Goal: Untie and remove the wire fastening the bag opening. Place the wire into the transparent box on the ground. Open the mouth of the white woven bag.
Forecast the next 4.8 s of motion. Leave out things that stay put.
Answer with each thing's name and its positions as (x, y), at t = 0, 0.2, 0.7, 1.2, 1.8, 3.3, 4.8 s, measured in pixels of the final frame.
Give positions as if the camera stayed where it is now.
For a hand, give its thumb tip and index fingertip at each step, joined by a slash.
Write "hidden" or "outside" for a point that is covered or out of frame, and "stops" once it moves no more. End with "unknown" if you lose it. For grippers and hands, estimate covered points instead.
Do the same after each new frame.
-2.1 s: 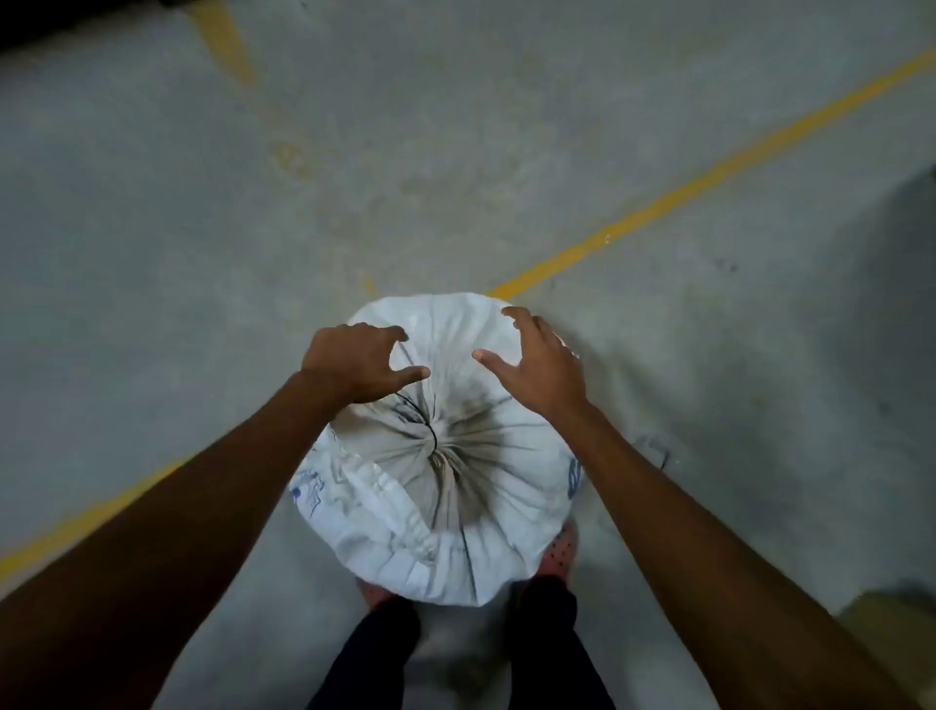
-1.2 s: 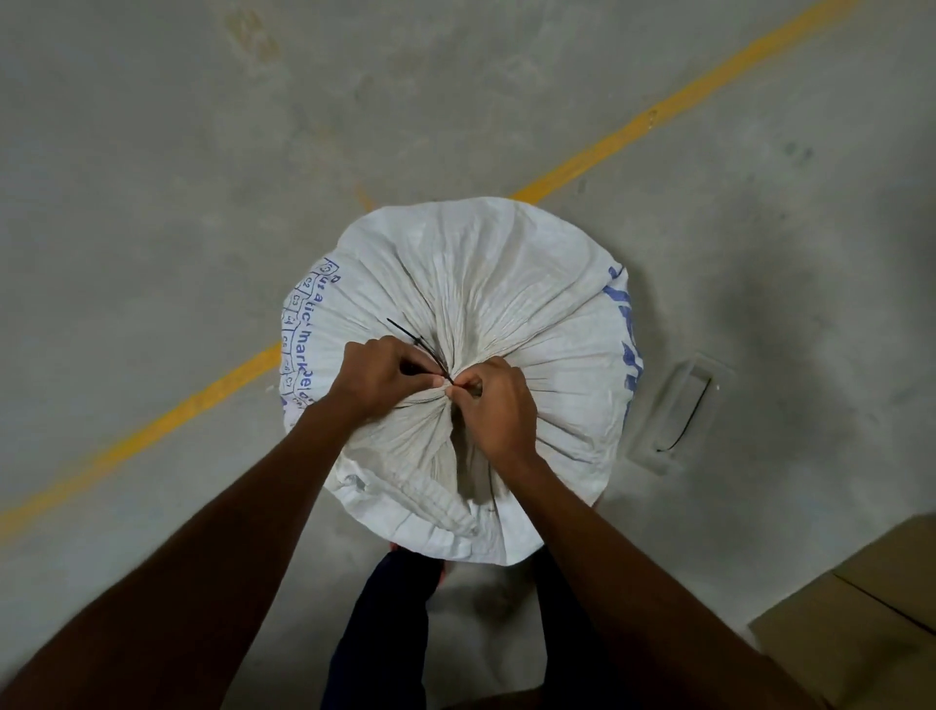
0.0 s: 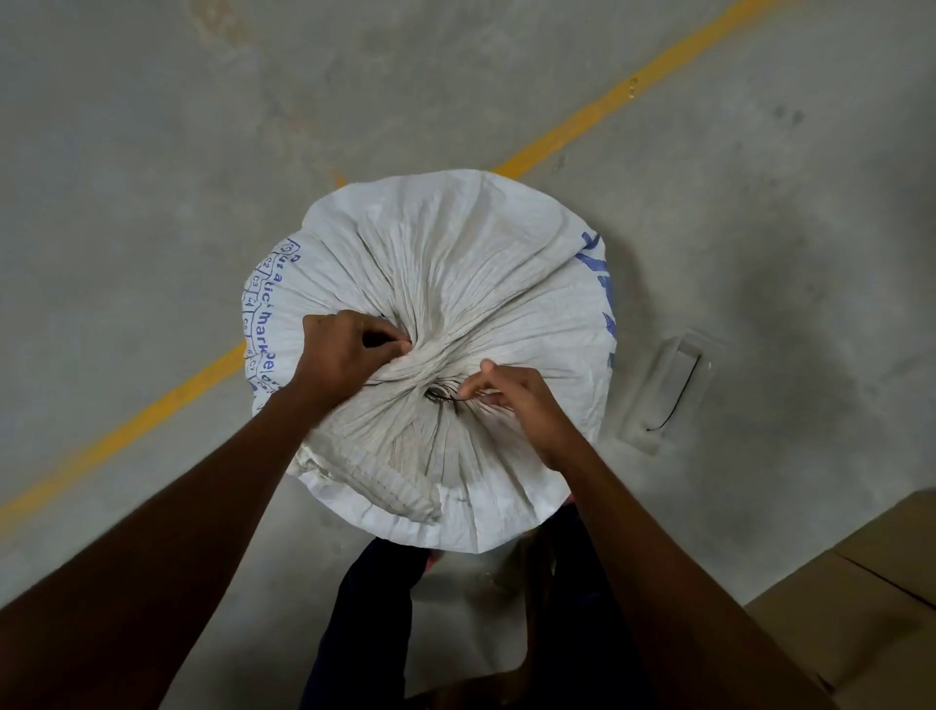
black wire tie: (434, 391) (415, 325) (413, 309) (502, 287) (756, 374) (697, 370) (697, 370)
left hand: (408, 341)/(406, 343) (408, 304)/(408, 312) (403, 286)/(409, 285) (448, 260)/(454, 268) (711, 390)/(692, 391) (683, 390)/(698, 344) (340, 406)/(298, 288)
right hand: (483, 360)/(463, 393) (461, 349)/(450, 357) (400, 338)/(404, 332) (529, 311)/(553, 325) (752, 383)/(747, 384) (684, 397)/(715, 374) (371, 464)/(360, 317)

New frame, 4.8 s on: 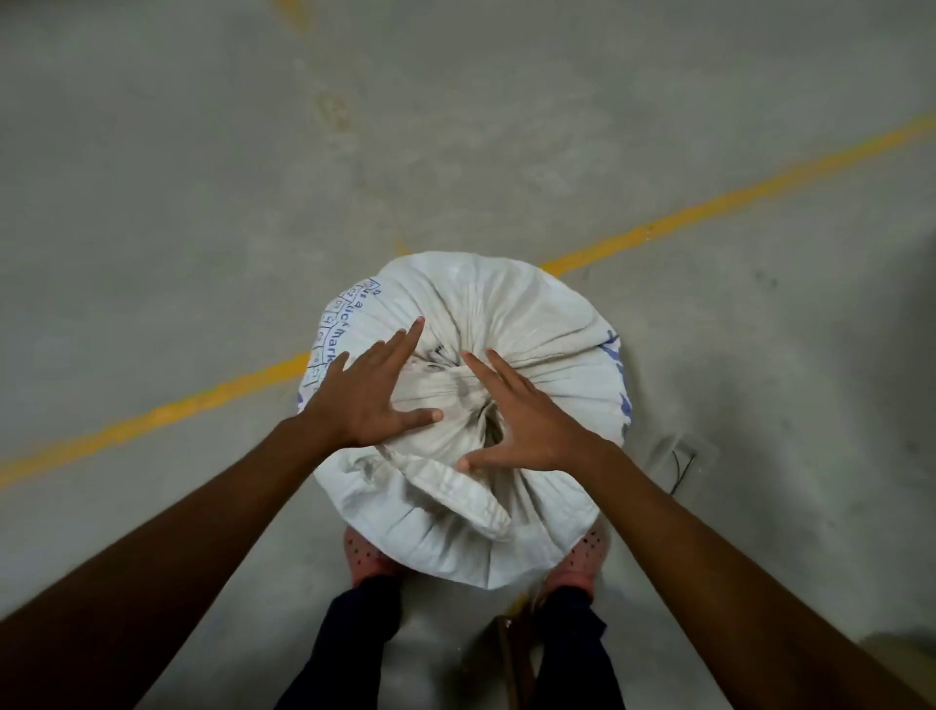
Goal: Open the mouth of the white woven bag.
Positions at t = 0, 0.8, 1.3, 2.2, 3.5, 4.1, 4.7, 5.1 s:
left hand: (444, 413)/(421, 318) (383, 398)/(353, 311) (428, 430)/(424, 351) (439, 401)/(456, 366) (445, 444)/(421, 381) (470, 469)/(460, 417) (483, 491)/(466, 435) (480, 519)/(454, 462)
right hand: (456, 466)/(466, 349) (453, 409)/(453, 373) (510, 370)/(529, 358) (542, 398)/(558, 350) (491, 461)/(512, 417) (528, 477)/(545, 442) (545, 463)/(556, 432) (509, 486)/(542, 443)

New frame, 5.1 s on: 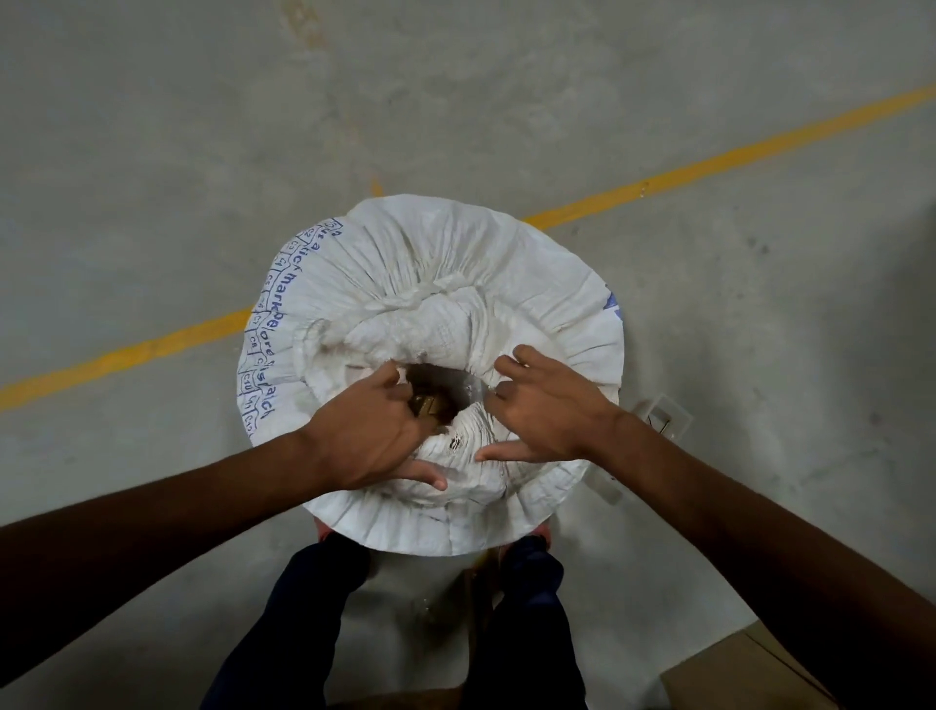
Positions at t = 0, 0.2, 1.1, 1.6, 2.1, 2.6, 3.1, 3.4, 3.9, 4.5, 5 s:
white woven sack with blue print: (433, 375) (427, 377) (422, 381) (425, 377) (428, 373) (432, 377) (432, 377) (432, 378) (428, 376) (431, 374) (431, 356)
left hand: (444, 482)/(420, 420) (436, 510)/(403, 442) (413, 496)/(400, 428) (388, 523)/(374, 483) (376, 499)/(406, 430) (424, 539)/(385, 504) (425, 553)/(414, 517) (430, 537)/(393, 516) (407, 503)/(381, 413) (447, 381)/(424, 345) (412, 312)/(395, 245)
right hand: (477, 449)/(516, 404) (483, 463)/(503, 414) (466, 489)/(459, 437) (533, 505)/(465, 422) (579, 437)/(513, 403) (518, 556)/(541, 482) (497, 507)/(489, 471) (491, 522)/(487, 494) (535, 523)/(511, 471) (475, 370)/(495, 333) (516, 332)/(524, 272)

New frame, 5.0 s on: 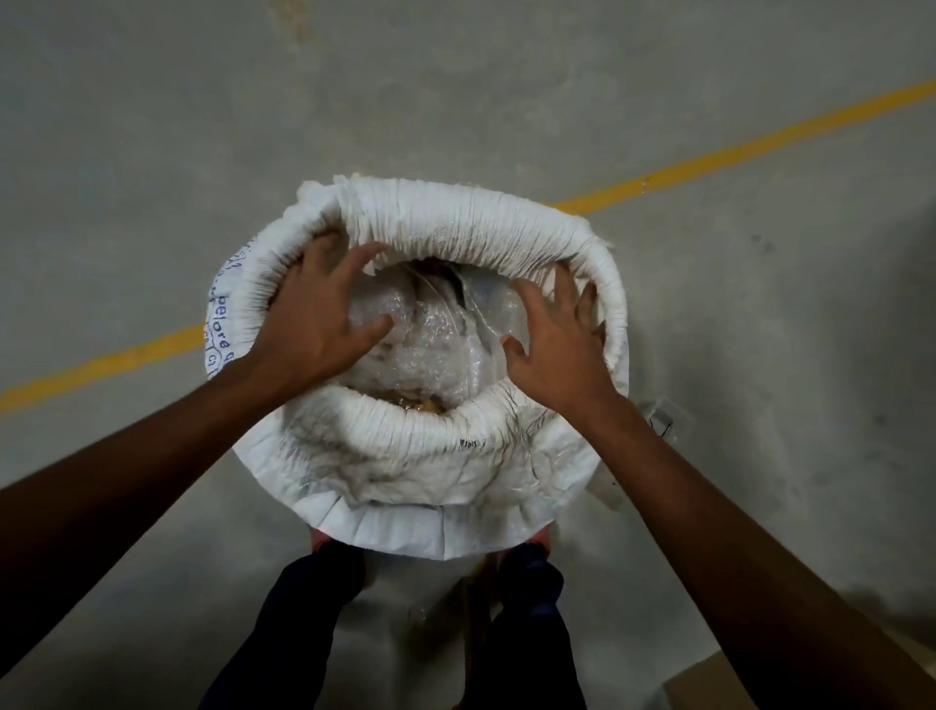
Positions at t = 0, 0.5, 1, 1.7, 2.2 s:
white woven sack with blue print: (418, 367) (426, 341) (419, 314) (417, 356) (416, 383)
left hand: (396, 322)/(379, 249) (381, 318)/(352, 203) (371, 280)/(317, 153) (354, 472)/(388, 431) (345, 539)/(322, 511)
right hand: (509, 341)/(518, 277) (527, 352)/(541, 256) (517, 357)/(526, 241) (505, 491)/(481, 421) (536, 558)/(533, 519)

